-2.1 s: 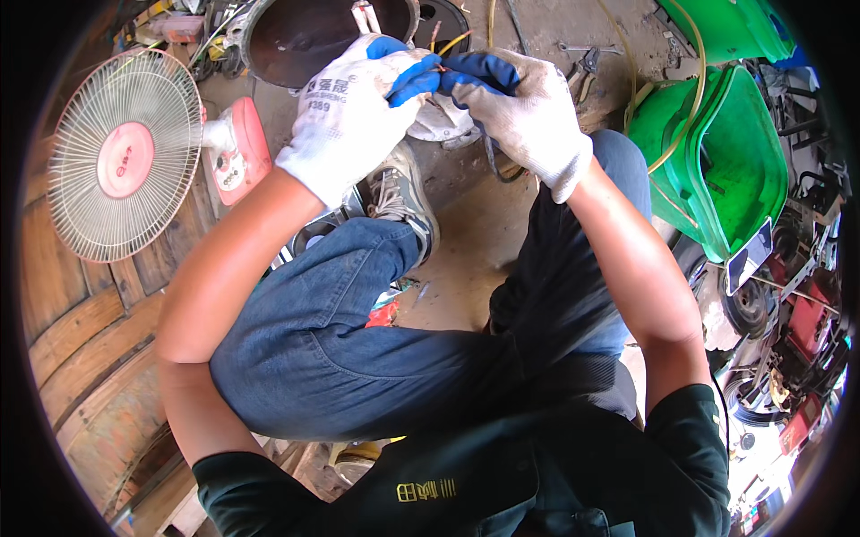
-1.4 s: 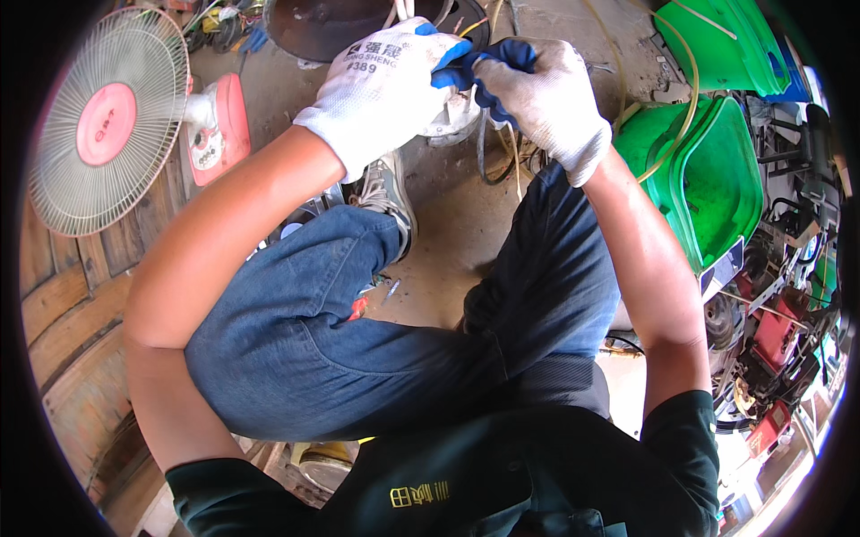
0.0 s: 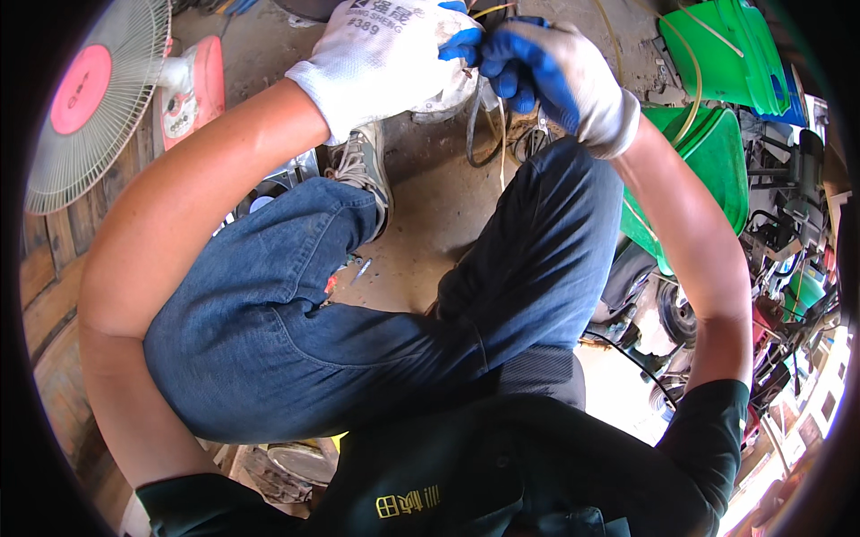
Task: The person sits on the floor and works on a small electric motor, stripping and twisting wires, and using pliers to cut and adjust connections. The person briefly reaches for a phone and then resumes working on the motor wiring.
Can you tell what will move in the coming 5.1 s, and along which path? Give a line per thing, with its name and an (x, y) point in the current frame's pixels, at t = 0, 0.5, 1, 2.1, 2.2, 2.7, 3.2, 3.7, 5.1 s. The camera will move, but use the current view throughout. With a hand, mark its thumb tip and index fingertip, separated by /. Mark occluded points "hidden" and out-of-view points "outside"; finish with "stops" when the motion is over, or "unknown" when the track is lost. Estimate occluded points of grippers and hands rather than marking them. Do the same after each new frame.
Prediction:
bunch of white-sleeved motor wires: (477, 47) (480, 43) (480, 44) outside outside outside outside outside outside
left hand: (475, 74)/(453, 53) (430, 53)/(453, 32) (473, 72)/(462, 45) (407, 68)/(430, 33) (402, 69)/(420, 36) (348, 67)/(360, 45) (345, 68)/(375, 45) (336, 79)/(352, 47) (352, 66)/(368, 43)
right hand: (490, 45)/(482, 66) (520, 75)/(494, 31) (498, 55)/(492, 59) (618, 2)/(591, 23) (770, 77)/(742, 71) (674, 151)/(673, 149) (633, 180)/(632, 180) (661, 187)/(659, 187) (756, 188)/(750, 177)

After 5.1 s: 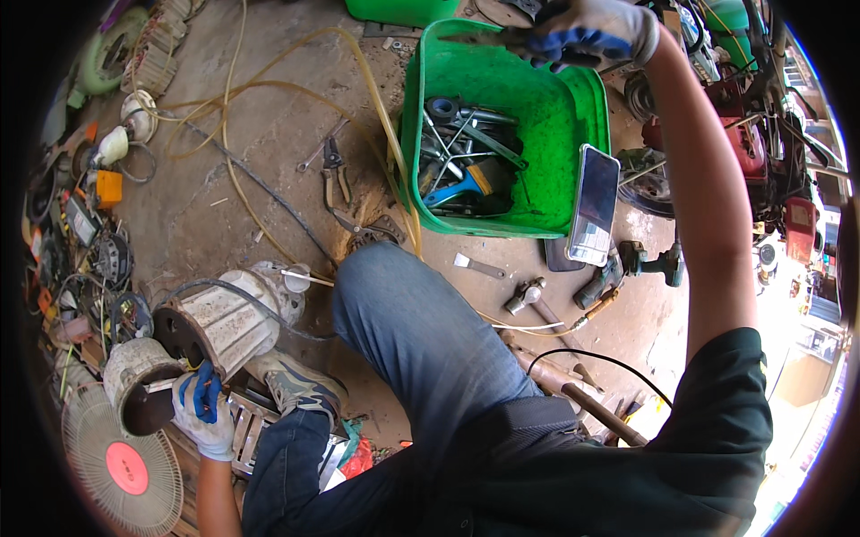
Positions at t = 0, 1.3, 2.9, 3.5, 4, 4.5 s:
smartphone: (593, 204) (593, 204) (397, 534) outside hidden hidden
left hand: (212, 388)/(202, 374) (663, 322)/(645, 263) (418, 528)/(413, 493) outside/(348, 532) unknown
right hand: (544, 48)/(529, 43) (674, 208)/(635, 229) (701, 257)/(686, 253) unknown

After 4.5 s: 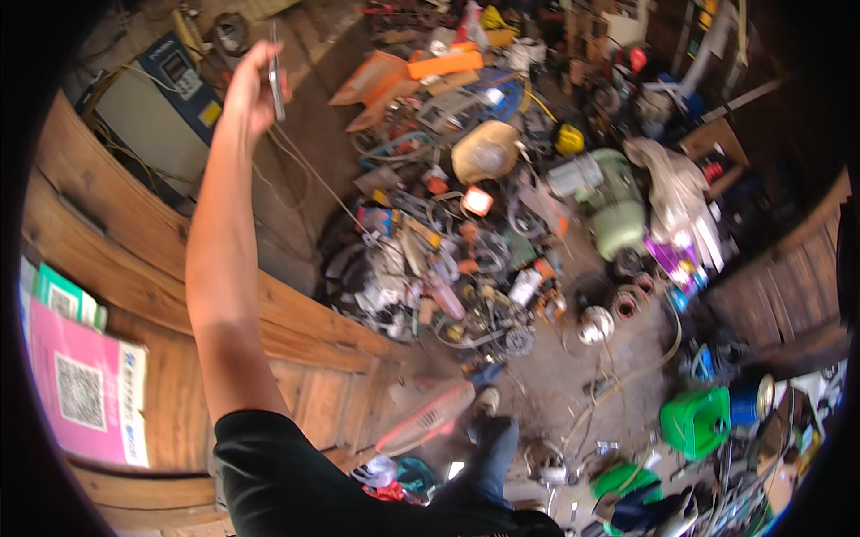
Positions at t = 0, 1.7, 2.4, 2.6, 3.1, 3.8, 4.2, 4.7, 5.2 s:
left hand: (278, 41)/(274, 58) (151, 50)/(137, 61) (529, 259)/(563, 284) (501, 324)/(536, 342) (578, 466)/(583, 463) outside (580, 528)/(584, 527) (593, 494)/(599, 491) (614, 482)/(627, 472)
right hand: (688, 492)/(682, 491) (718, 351)/(721, 341) (655, 314)/(671, 297) (636, 359)/(615, 366) (619, 469)/(625, 470) outside outside outside (595, 533)/(602, 527)

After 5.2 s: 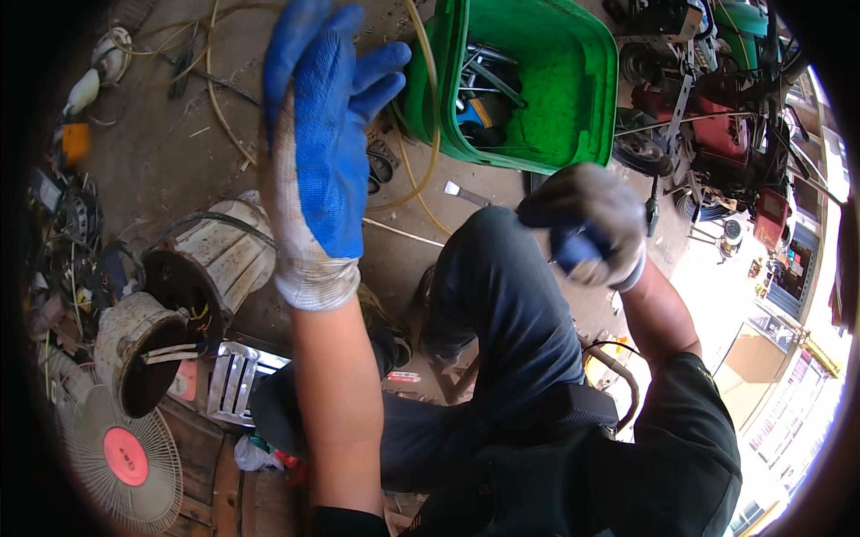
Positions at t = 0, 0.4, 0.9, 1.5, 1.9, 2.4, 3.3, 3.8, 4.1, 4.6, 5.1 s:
green-handled pliers: (575, 172) (570, 171) (577, 158) (661, 155) (637, 110) (257, 225) (242, 269) (243, 291) (220, 309) (209, 312) (223, 414)
bunch of white-sleeved motor wires: (171, 354) (171, 354) (171, 354) (150, 314) (162, 304) (162, 301) (166, 299) (168, 292) (162, 305) (160, 298) (164, 291)
left hand: (254, 86)/(316, 6) (389, 184)/(362, 114) (254, 369)/(219, 350) (229, 301)/(194, 288) (228, 292)/(211, 279) (232, 304)/(216, 285) (237, 304)/(219, 286) (239, 302)/(225, 280) (233, 311)/(213, 290) (227, 305)/(207, 286) (235, 295)/(215, 282)
right hand: (549, 277)/(548, 222) (571, 182)/(575, 185) (565, 170)/(572, 170) (662, 177)/(650, 150) (665, 182)/(628, 106) (319, 199)/(273, 179) (328, 201)/(283, 202) (351, 219)/(313, 206) (267, 181)/(225, 201) (256, 175)/(229, 195) (341, 319)/(346, 302)

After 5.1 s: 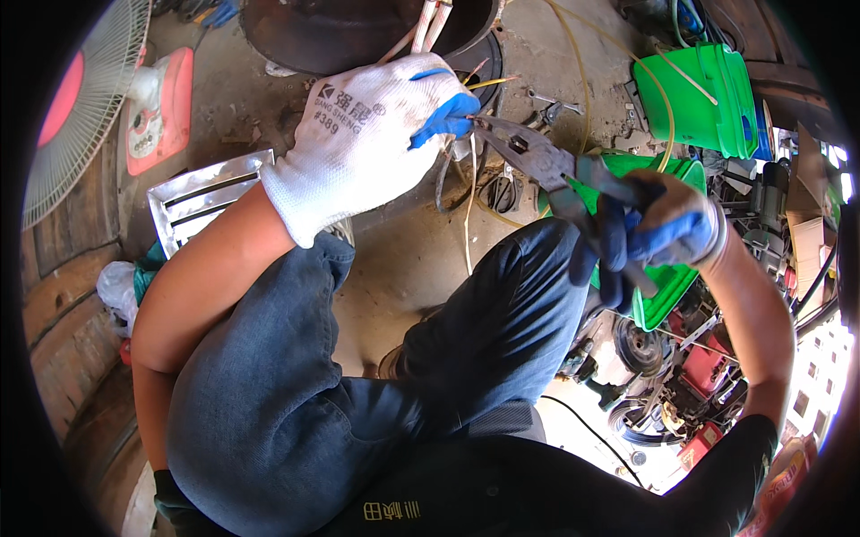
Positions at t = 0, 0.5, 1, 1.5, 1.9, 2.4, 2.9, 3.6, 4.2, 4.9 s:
green-handled pliers: (562, 172) (554, 114) (504, 85) stops
black-handled scissors: (504, 185) (504, 185) (504, 185) (529, 168) (480, 219) (471, 200) (466, 193) (464, 190) (531, 127) (558, 182)
bunch of white-sleeved motor wires: (429, 30) (379, 38) (336, 47) (377, 44) (399, 40) (412, 39) (416, 35) (410, 30) (359, 35) (348, 42)
left hand: (439, 131)/(453, 99) (420, 144)/(443, 99) (420, 135)/(419, 112) (408, 131)/(441, 98) (425, 133)/(461, 103) (435, 131)/(462, 108) (435, 138)/(455, 112) (442, 127)/(455, 99) (379, 132)/(389, 91) (339, 131)/(385, 62)
right hand: (651, 245)/(603, 243) (541, 140)/(539, 148) (496, 165)/(499, 167) (516, 165)/(523, 164) (438, 252)/(448, 197) (426, 234)/(440, 186) (424, 204)/(440, 172) (425, 191)/(421, 180) (517, 129)/(525, 124) (418, 147)/(444, 93)

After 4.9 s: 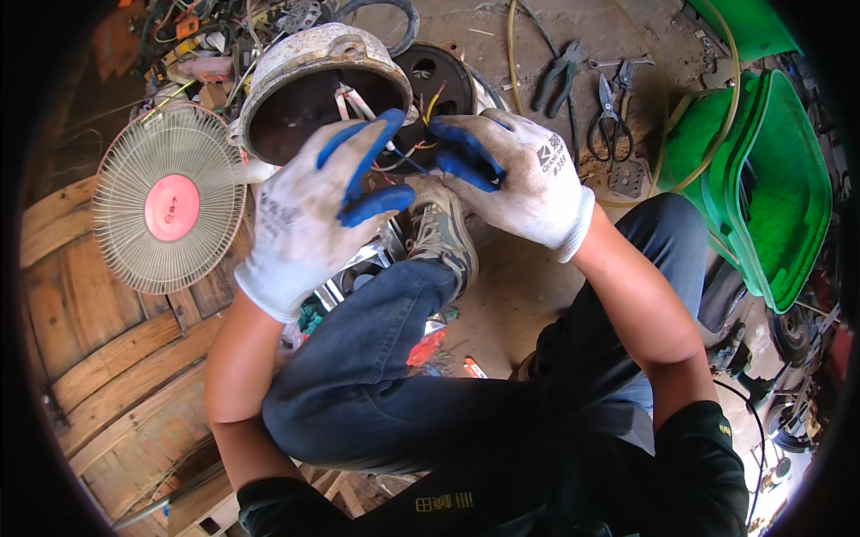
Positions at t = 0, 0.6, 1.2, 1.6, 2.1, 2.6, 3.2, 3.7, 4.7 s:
bunch of white-sleeved motor wires: (365, 118) (372, 125) (375, 105) (381, 140) (352, 117) (369, 113) (376, 129) (408, 130) (460, 117)
left hand: (372, 193)/(376, 135) (359, 132)/(364, 118) (377, 150)/(397, 145) (346, 87)/(355, 122) (301, 80)/(315, 99) (296, 109)/(331, 82) (308, 72)/(325, 75) (380, 150)/(394, 111) (440, 143)/(443, 128)
right hand: (447, 178)/(446, 127) (427, 137)/(422, 93) (419, 182)/(432, 122) (374, 141)/(395, 120) (387, 140)/(410, 131) (399, 137)/(404, 116) (426, 100)/(429, 86) (414, 138)/(435, 111) (455, 110)/(441, 91)

